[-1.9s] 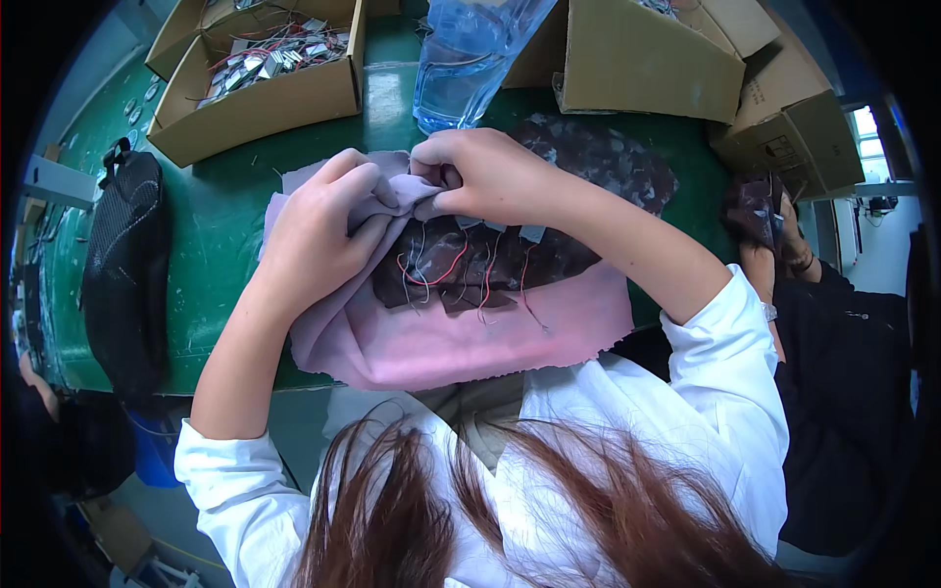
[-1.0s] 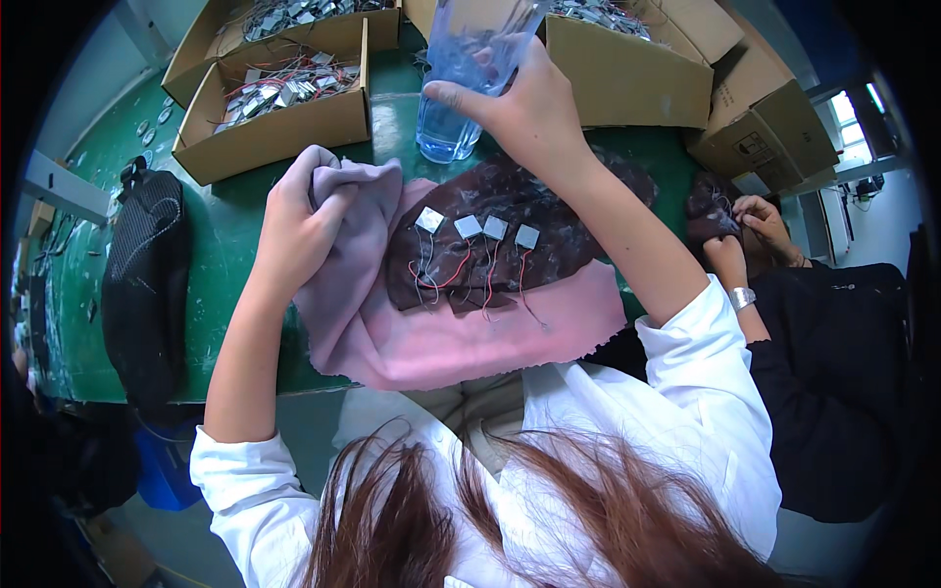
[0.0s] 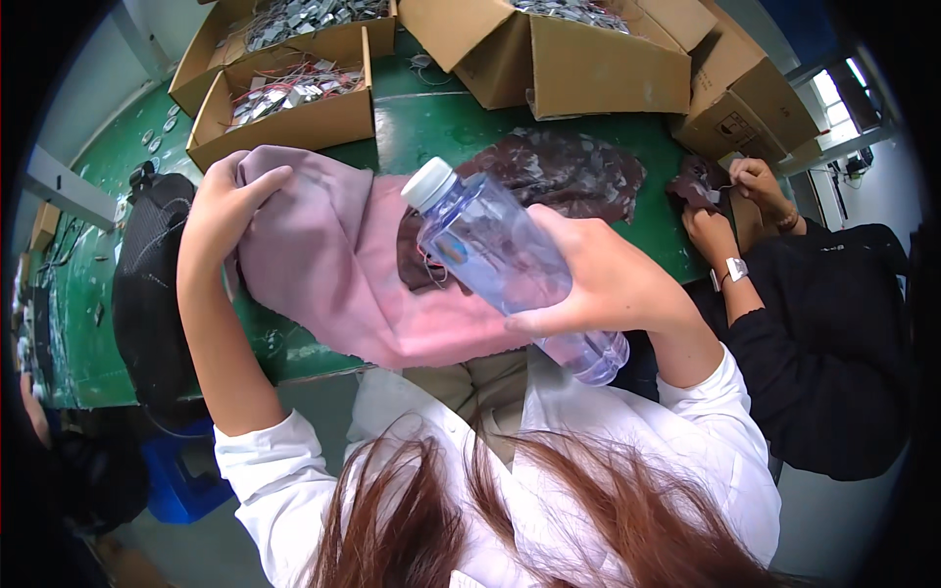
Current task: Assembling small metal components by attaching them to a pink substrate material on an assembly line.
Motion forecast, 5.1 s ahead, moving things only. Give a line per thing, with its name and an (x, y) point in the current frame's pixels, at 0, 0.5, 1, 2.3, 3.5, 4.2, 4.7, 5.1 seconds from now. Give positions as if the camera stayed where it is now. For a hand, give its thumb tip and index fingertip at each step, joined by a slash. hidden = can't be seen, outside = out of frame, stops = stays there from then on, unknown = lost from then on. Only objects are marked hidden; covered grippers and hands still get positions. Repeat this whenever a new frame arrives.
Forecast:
pink cloth: (375, 279) (326, 273) (327, 241) (374, 274) (381, 278) (384, 278) (376, 276) (364, 275)
clear blue plastic bottle: (512, 269) (464, 325) (446, 332) (464, 118) (468, 49) stops
stained dark brown cloth: (537, 184) (537, 184) (537, 184) (537, 184) (537, 184) (514, 202) stops
square metal component with wires: (434, 207) (434, 207) (434, 207) (434, 207) (431, 204) (460, 163) (415, 143) (281, 237)
left hand: (285, 171)/(273, 167) (235, 207)/(230, 212) (239, 202)/(232, 206) (234, 198)/(227, 202) (256, 203)/(248, 198) (253, 200)/(244, 197) (252, 190)/(249, 187) (252, 187)/(252, 185)
right hand: (520, 320)/(522, 239) (435, 342)/(464, 309) (409, 352)/(443, 310) (441, 47)/(435, 72) (446, 237)/(440, 232) (470, 88)/(462, 99) (438, 45)/(429, 68) (304, 175)/(314, 181)

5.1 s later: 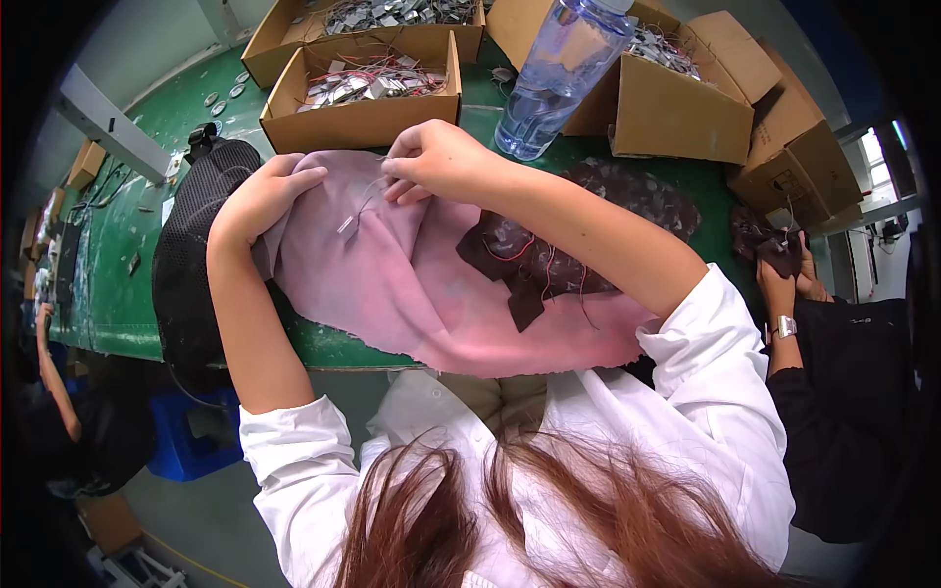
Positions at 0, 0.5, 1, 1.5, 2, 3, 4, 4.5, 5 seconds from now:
pink cloth: (419, 276) (440, 280) (459, 299) (449, 295) (434, 286) (438, 286) (433, 285) (431, 285) (423, 291)
square metal component with wires: (348, 225) (366, 242) stops
square metal component with wires: (534, 216) (534, 216) (534, 216) (526, 218) (566, 184) (338, 229) (338, 229) (338, 229) hidden
bunch of square metal components with wires: (574, 235) (574, 235) (574, 235) (574, 235) (574, 235) (555, 249) (578, 271) (622, 220) (347, 243)
left hand: (320, 169)/(318, 167) (324, 190)/(326, 212) (409, 286)/(360, 243) (323, 236)/(323, 243) (272, 205)/(298, 204) (270, 203)/(294, 204) (264, 207)/(284, 205) (264, 211)/(283, 208) (279, 198)/(303, 199)
right hand: (379, 168)/(386, 176) (530, 171)/(517, 176) (624, 219)/(606, 228) (535, 241)/(526, 232) (587, 178)/(582, 171) (563, 264)/(544, 251) (599, 277)/(584, 269) (637, 211)/(635, 205) (349, 223)/(349, 222)

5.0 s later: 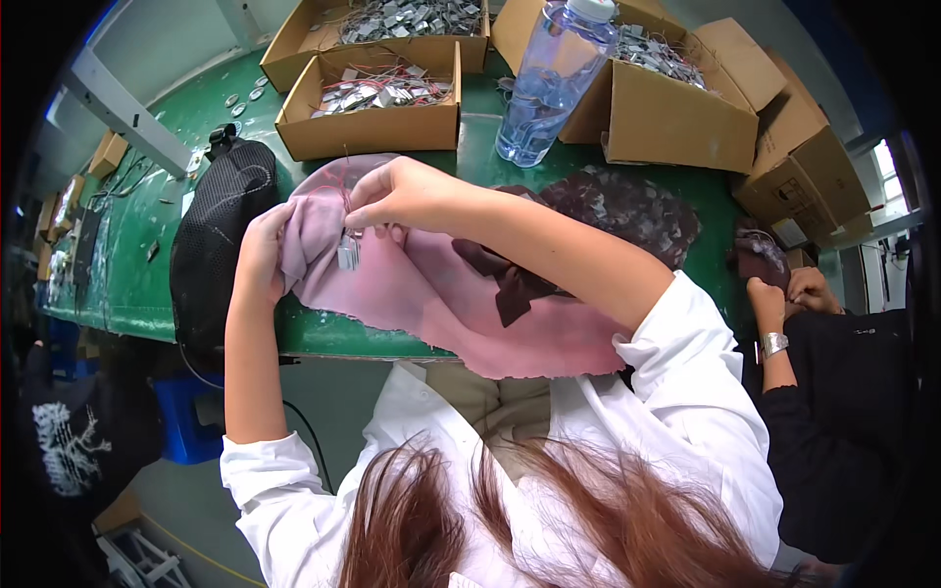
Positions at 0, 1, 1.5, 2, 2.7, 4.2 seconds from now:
pink cloth: (423, 291) (424, 281) (418, 283) (434, 298) (466, 287) (442, 299)
bunch of square metal components with wires: (350, 243) (367, 236) (359, 248) hidden hidden (396, 224)
left hand: (291, 200)/(314, 202) (298, 209)/(310, 216) (278, 210)/(308, 201) (396, 245)/(382, 222) (405, 186)/(411, 182) (381, 196)/(393, 182)
right hand: (352, 225)/(353, 224) (392, 194)/(380, 191) (383, 201)/(394, 193) (402, 219)/(417, 239) (426, 166)/(440, 196) (414, 172)/(417, 203)

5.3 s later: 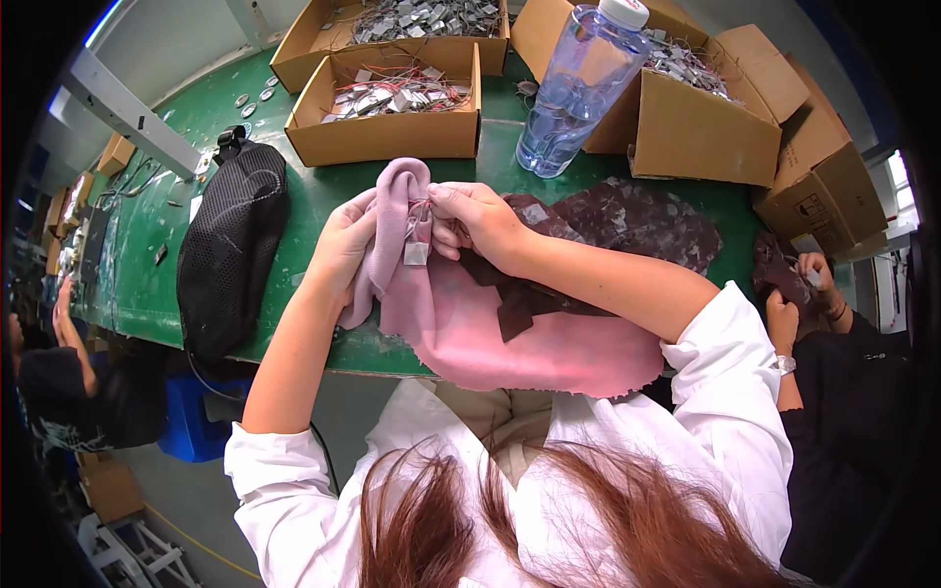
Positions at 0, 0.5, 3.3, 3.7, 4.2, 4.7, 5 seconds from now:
bunch of square metal components with wires: (416, 247) (418, 247) (398, 191) (387, 185) (373, 178) (388, 195) (385, 188)
left hand: (399, 208)/(410, 189) (384, 190)/(403, 189) (365, 187)/(386, 184) (380, 192)/(393, 188) (359, 183)/(383, 189) (372, 186)/(394, 187) (362, 184)/(390, 188)
right hand: (433, 185)/(436, 218) (437, 184)/(447, 214) (404, 188)/(400, 206) (405, 198)/(411, 221) (396, 208)/(408, 238) (390, 206)/(399, 235) (392, 206)/(396, 236)

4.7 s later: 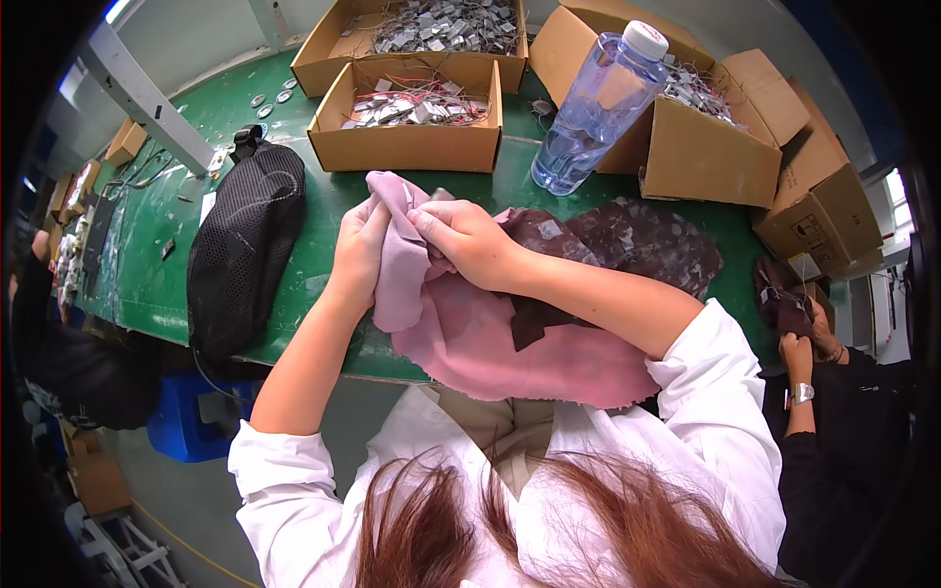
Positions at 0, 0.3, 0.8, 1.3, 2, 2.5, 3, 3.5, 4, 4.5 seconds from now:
bunch of square metal components with wires: (410, 203) (408, 196) (413, 192) (405, 154) (413, 162) (405, 162) (419, 157) (421, 166) (422, 174) (418, 176)
left hand: (394, 193)/(414, 195) (383, 190)/(410, 196) (355, 182)/(397, 179) (389, 188)/(413, 183) (386, 203)/(416, 193) (383, 186)/(411, 179) (403, 193)/(428, 179) (420, 195)/(439, 182) (404, 181)/(429, 179) (402, 180)/(425, 176)
right hand: (412, 214)/(418, 243) (414, 214)/(416, 244) (439, 191)/(445, 219) (419, 167)/(423, 189) (432, 183)/(430, 196) (422, 186)/(422, 203) (439, 176)/(449, 204) unknown

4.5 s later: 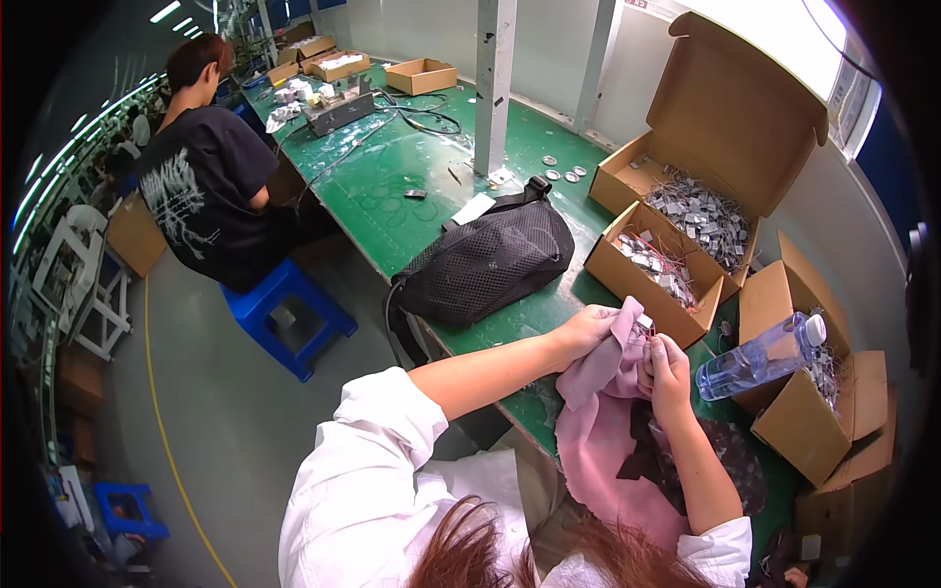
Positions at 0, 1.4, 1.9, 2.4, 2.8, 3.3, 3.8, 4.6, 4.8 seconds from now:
pink cloth: (597, 434) (600, 434) (595, 427) (605, 432) (599, 435) (600, 432) (616, 425) (602, 433) (595, 429)
bunch of square metal components with wires: (644, 323) (643, 331) (653, 325) (641, 347) (637, 345) (631, 344) (626, 342) hidden hidden
left hand: (632, 318)/(642, 325) (627, 319)/(632, 327) (609, 306)/(625, 317) (637, 330)/(641, 343) (617, 311)/(623, 329) (618, 325)/(629, 323) (637, 348)/(637, 322) (623, 331)/(627, 335) (621, 328)/(626, 330)
right hand: (655, 337)/(651, 361) (658, 340)/(653, 362) (673, 337)/(663, 355) (645, 341)/(644, 363) (633, 338)/(624, 358) (618, 366)/(631, 361) (640, 345)/(636, 371) (622, 356)/(614, 366) (617, 349)/(610, 360)

